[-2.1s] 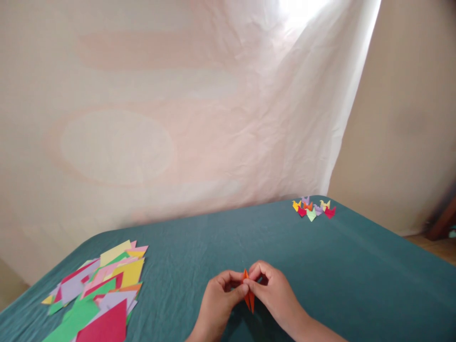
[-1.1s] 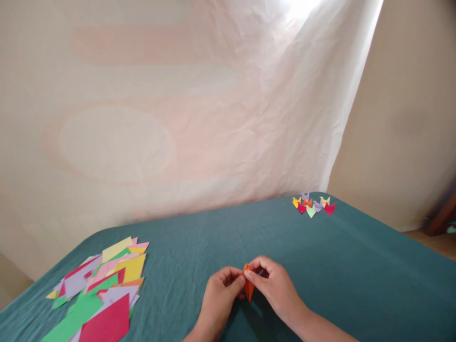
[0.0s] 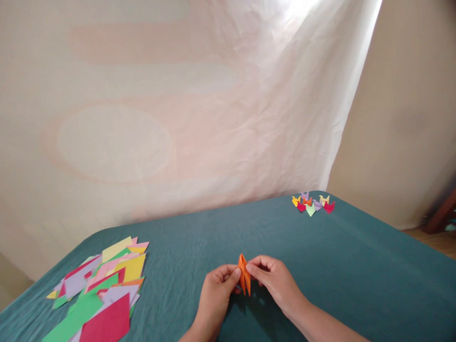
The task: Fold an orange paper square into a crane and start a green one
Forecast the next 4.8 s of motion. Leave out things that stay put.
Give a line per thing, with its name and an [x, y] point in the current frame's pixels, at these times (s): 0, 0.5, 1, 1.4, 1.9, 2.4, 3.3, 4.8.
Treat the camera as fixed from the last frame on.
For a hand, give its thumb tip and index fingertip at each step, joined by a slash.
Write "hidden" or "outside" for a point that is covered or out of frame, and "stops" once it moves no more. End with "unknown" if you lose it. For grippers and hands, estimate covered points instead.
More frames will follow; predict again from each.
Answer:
orange folded origami paper: [244, 275] [241, 271] [240, 266] [241, 268] [241, 273] [234, 268] [231, 271] [237, 265]
right hand: [248, 265]/[246, 272] [248, 269]/[248, 272] [253, 266]/[250, 269] [248, 271]/[248, 278] [248, 271]/[250, 285] [244, 277]/[246, 284] [247, 273]/[248, 283] [245, 271]/[242, 284]

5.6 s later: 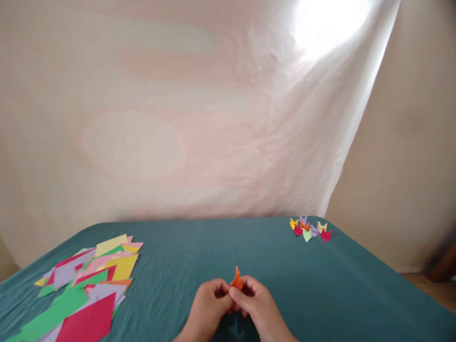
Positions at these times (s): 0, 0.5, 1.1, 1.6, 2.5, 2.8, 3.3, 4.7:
orange folded origami paper: [237, 282] [237, 273] [234, 281] [235, 284] [232, 276] stops
left hand: [236, 297]/[234, 303] [237, 289]/[234, 293] [235, 292]/[231, 293] [236, 294]/[233, 294] [234, 278]/[230, 283] [231, 273]/[227, 283] [230, 270]/[230, 279] [233, 275]/[236, 288]
right hand: [231, 288]/[232, 293] [233, 273]/[233, 283] [246, 258]/[242, 263] [235, 272]/[235, 282] [234, 276]/[238, 289] [239, 268]/[235, 283] [237, 271]/[235, 280] [234, 279]/[238, 285]

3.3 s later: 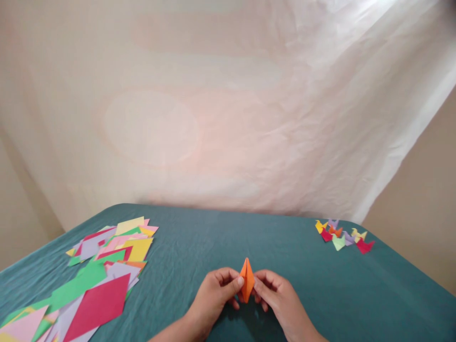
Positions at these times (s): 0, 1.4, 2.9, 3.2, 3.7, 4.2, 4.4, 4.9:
orange folded origami paper: [247, 280] [247, 283] [246, 289] [245, 290] [245, 290] [246, 295] [248, 291] [245, 285]
left hand: [246, 277]/[245, 286] [249, 283]/[252, 297] [249, 282]/[244, 279] [246, 282]/[244, 289] [246, 283]/[246, 291] [248, 290]/[247, 300] [251, 289]/[249, 302] [248, 283]/[245, 296]
right hand: [254, 279]/[250, 286] [249, 286]/[254, 293] [251, 283]/[252, 291] [251, 284]/[253, 293] [251, 288]/[253, 290] [250, 286]/[250, 293] [254, 280]/[254, 290] [251, 283]/[249, 293]

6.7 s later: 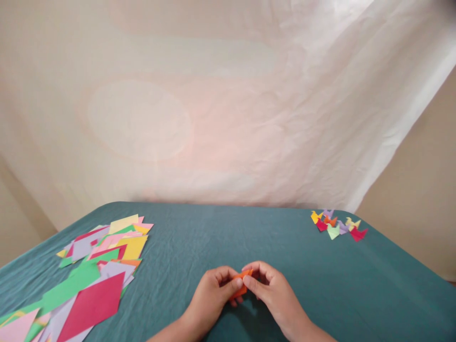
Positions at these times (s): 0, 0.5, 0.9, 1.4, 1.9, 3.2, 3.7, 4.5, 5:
orange folded origami paper: [242, 283] [242, 283] [242, 281] [239, 287] [239, 286] [236, 292] [236, 293] [244, 287] [238, 279]
right hand: [245, 277]/[243, 275] [246, 276]/[243, 281] [250, 271]/[244, 275] [247, 275]/[246, 280] [246, 276]/[245, 282] [247, 275]/[244, 280] [246, 276]/[245, 285] [251, 271]/[245, 281] [246, 278]/[246, 289]

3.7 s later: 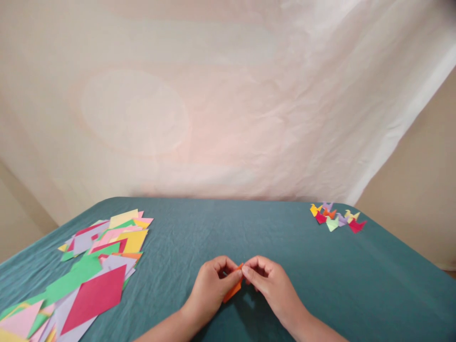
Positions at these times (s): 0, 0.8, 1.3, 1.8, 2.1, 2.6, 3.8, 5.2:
orange folded origami paper: [234, 284] [242, 278] [237, 271] [236, 278] [234, 280] [239, 272] [237, 278] [235, 282]
right hand: [244, 268]/[244, 276] [249, 262]/[243, 273] [244, 269]/[245, 280] [243, 273]/[242, 285] [240, 273]/[241, 284] [248, 265]/[243, 271] stops

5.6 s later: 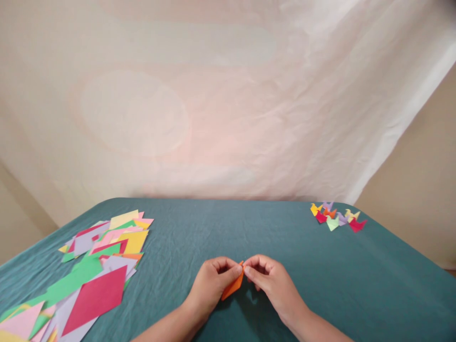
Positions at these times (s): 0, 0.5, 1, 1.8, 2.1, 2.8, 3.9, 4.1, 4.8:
orange folded origami paper: [234, 282] [236, 281] [237, 275] [238, 277] [237, 276] [237, 269] [240, 272] [240, 269] [239, 268]
right hand: [246, 267]/[243, 270] [245, 266]/[245, 276] [247, 267]/[245, 272] [247, 269]/[246, 275] [247, 268]/[245, 274] [248, 266]/[246, 271] [247, 272]/[244, 279] [246, 270]/[244, 280] [245, 269]/[247, 277]

